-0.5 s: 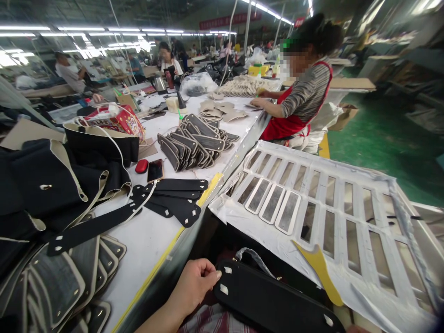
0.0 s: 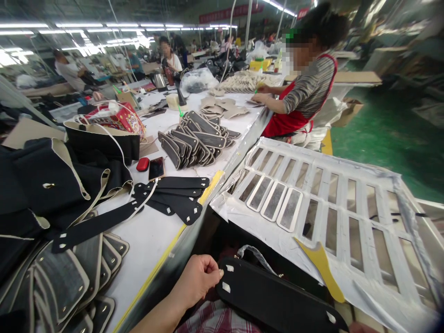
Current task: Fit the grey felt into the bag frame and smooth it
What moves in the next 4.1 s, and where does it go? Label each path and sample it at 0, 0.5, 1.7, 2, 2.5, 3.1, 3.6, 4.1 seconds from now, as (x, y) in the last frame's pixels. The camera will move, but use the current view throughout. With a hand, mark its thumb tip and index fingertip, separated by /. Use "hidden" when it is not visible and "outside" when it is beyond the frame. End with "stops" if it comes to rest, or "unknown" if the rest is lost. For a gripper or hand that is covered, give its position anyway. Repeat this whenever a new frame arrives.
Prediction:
black oblong panel with white tabs: (277, 302) (276, 303) (281, 303) (281, 303) (278, 306) (295, 321) (279, 300) (273, 302)
left hand: (223, 270)/(216, 276) (218, 270)/(214, 270) outside/(329, 312) outside/(328, 311) outside/(343, 318) (266, 282)/(255, 254) (226, 273)/(218, 276) (226, 274)/(216, 269)

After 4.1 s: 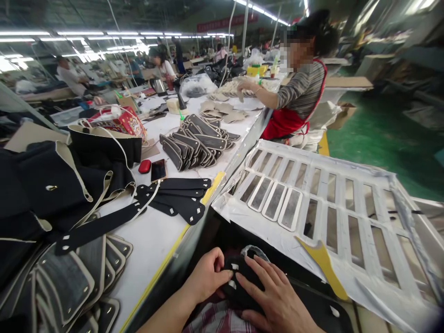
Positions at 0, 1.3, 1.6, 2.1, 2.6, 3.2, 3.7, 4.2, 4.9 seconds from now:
black oblong panel with white tabs: (279, 296) (280, 293) (279, 294) (274, 297) (279, 304) (287, 303) (288, 313) (287, 303) (284, 304)
left hand: (232, 270)/(222, 266) (231, 271)/(224, 268) (231, 267)/(223, 259) (248, 303)/(253, 263) (250, 302)/(261, 266) outside/(323, 297) outside/(334, 308) (245, 304)/(255, 289) (243, 315)/(243, 251)
right hand: (246, 310)/(236, 273) (264, 315)/(249, 291) (273, 311)/(256, 291) outside/(279, 274) outside/(287, 276) outside/(342, 318) outside/(333, 308) outside/(259, 289) (259, 323)/(256, 270)

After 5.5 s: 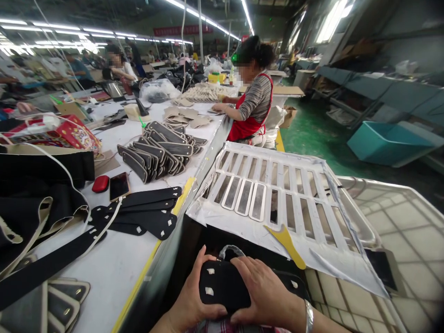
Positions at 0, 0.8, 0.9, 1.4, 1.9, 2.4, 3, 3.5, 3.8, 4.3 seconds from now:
black oblong panel with white tabs: (250, 289) (249, 279) (248, 279) (247, 279) (246, 280) (251, 279) (251, 281) (248, 284) (248, 285) (250, 290)
left hand: (224, 313)/(203, 249) (223, 307)/(205, 248) (223, 307)/(209, 251) (222, 302)/(208, 252) (214, 291)/(205, 256) (214, 271)/(211, 266) (228, 276)/(231, 261) (227, 270)/(230, 262) (226, 269)/(228, 261) (212, 304)/(206, 265)
right hand: (234, 331)/(230, 265) (227, 271)/(227, 272) (228, 268)/(226, 269) (220, 265)/(229, 263) (225, 272)/(231, 273) (232, 288)/(235, 273) (234, 268)/(236, 274) (235, 271)/(237, 268) (233, 270)/(236, 270) (247, 315)/(235, 286)

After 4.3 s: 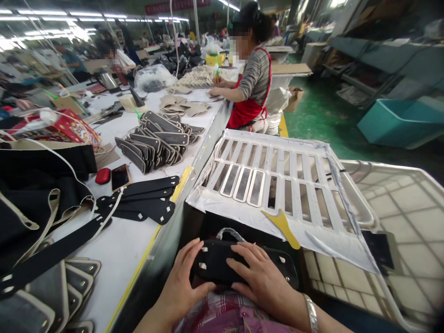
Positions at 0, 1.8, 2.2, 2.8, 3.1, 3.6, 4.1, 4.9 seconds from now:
black oblong panel with white tabs: (241, 265) (253, 269) (274, 259) (247, 264) stops
left hand: (206, 276)/(200, 243) (224, 262)/(213, 277) (301, 250)/(279, 267) (208, 253)/(195, 268) (203, 252)/(191, 269) stops
right hand: (237, 285)/(227, 261) (242, 292)/(234, 246) (253, 274)/(249, 248) (248, 283)/(244, 238) (250, 285)/(241, 240) (246, 288)/(236, 242) (242, 286)/(232, 244) (235, 289)/(225, 244)

